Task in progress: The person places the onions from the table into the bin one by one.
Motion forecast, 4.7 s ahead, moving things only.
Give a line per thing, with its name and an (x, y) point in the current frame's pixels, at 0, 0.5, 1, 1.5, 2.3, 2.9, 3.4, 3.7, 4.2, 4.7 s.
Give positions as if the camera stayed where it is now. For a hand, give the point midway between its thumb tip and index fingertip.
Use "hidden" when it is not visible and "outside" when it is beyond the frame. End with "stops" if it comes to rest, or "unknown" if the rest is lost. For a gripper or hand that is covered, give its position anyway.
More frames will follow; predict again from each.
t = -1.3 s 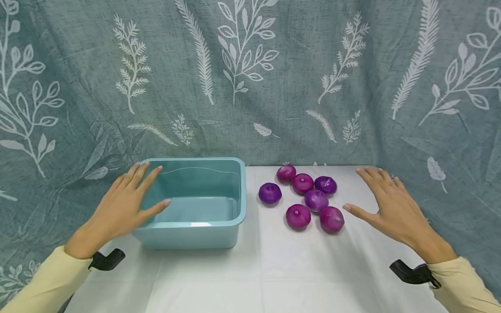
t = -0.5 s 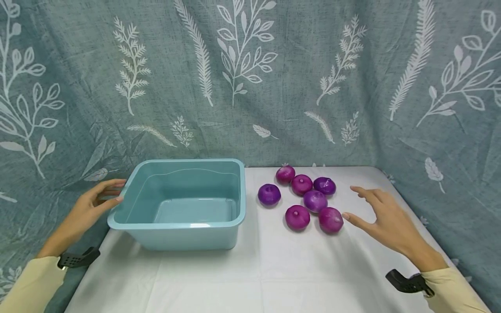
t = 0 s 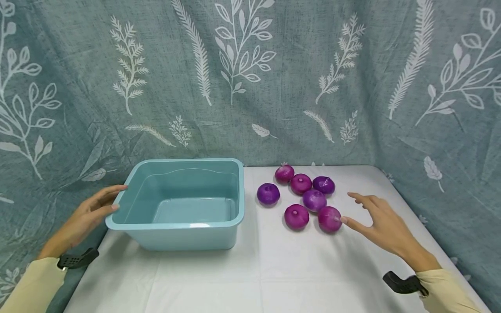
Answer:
magenta onion: (330, 219) (330, 219) (330, 219) (330, 219) (334, 215) (323, 204) (304, 194) (287, 190) (261, 187) (238, 191)
right hand: (347, 205) (343, 210) (335, 213) (332, 216) (337, 212) (326, 201) (309, 193) (292, 189) (266, 187) (245, 190)

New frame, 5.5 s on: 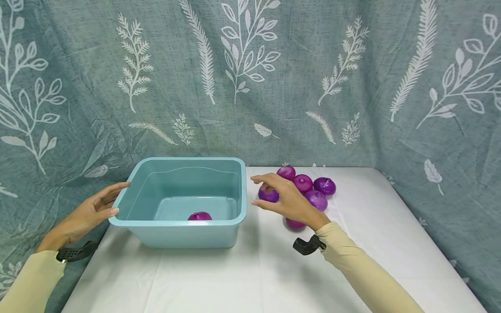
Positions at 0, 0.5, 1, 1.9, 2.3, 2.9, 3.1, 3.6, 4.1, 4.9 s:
light purple onion with pale base: (316, 201) (316, 201) (316, 201) (315, 200) (316, 200) (319, 195) (317, 192) (303, 186) (284, 179) (256, 178)
right hand: (259, 191) (295, 189) (312, 192) (320, 197) (322, 198) (324, 194) (321, 190) (308, 185) (289, 180) (263, 179)

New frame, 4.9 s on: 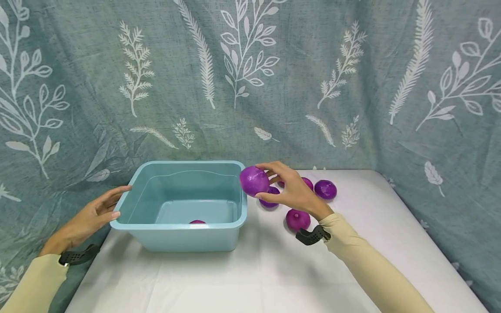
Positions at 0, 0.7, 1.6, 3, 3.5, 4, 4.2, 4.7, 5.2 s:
light purple onion with pale base: (254, 181) (233, 192) (210, 209) stops
magenta onion: (297, 220) (297, 220) (297, 220) (298, 220) (299, 219) (298, 211) (295, 205) (282, 191) (266, 185)
right hand: (262, 181) (247, 191) (290, 201) (304, 217) (304, 217) (303, 209) (301, 203) (288, 190) (274, 184)

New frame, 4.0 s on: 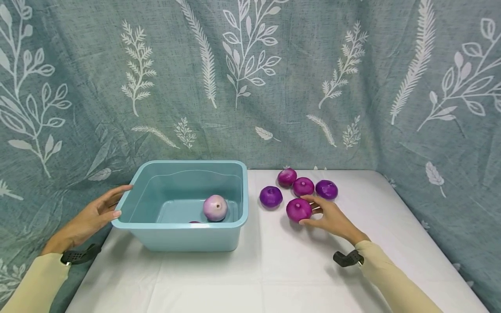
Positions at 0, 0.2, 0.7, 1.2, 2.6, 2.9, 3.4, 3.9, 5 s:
magenta onion: (299, 210) (296, 205) (283, 190) (267, 184) (211, 222) stops
right hand: (304, 208) (302, 203) (289, 190) (275, 183) (255, 184) (271, 182) (299, 179) (319, 183) (331, 187)

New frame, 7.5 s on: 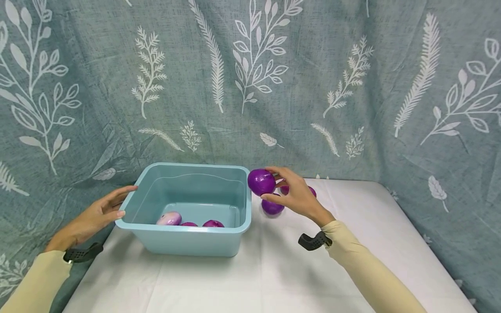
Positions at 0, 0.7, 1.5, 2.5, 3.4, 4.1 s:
dark purple onion with pale base: (261, 182) (240, 190) (225, 208) stops
right hand: (268, 183) (251, 191) (271, 188) (304, 190) (309, 192) (312, 192)

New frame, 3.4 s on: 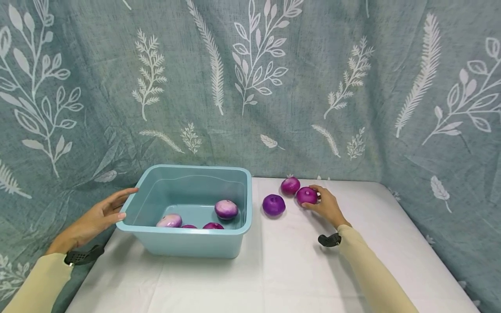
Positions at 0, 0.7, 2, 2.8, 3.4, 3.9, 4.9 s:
magenta onion: (307, 197) (310, 196) (287, 186) (258, 185) (237, 200) (227, 226) (227, 226)
right hand: (310, 193) (313, 194) (291, 185) (265, 186) (248, 195) (259, 191) (280, 198)

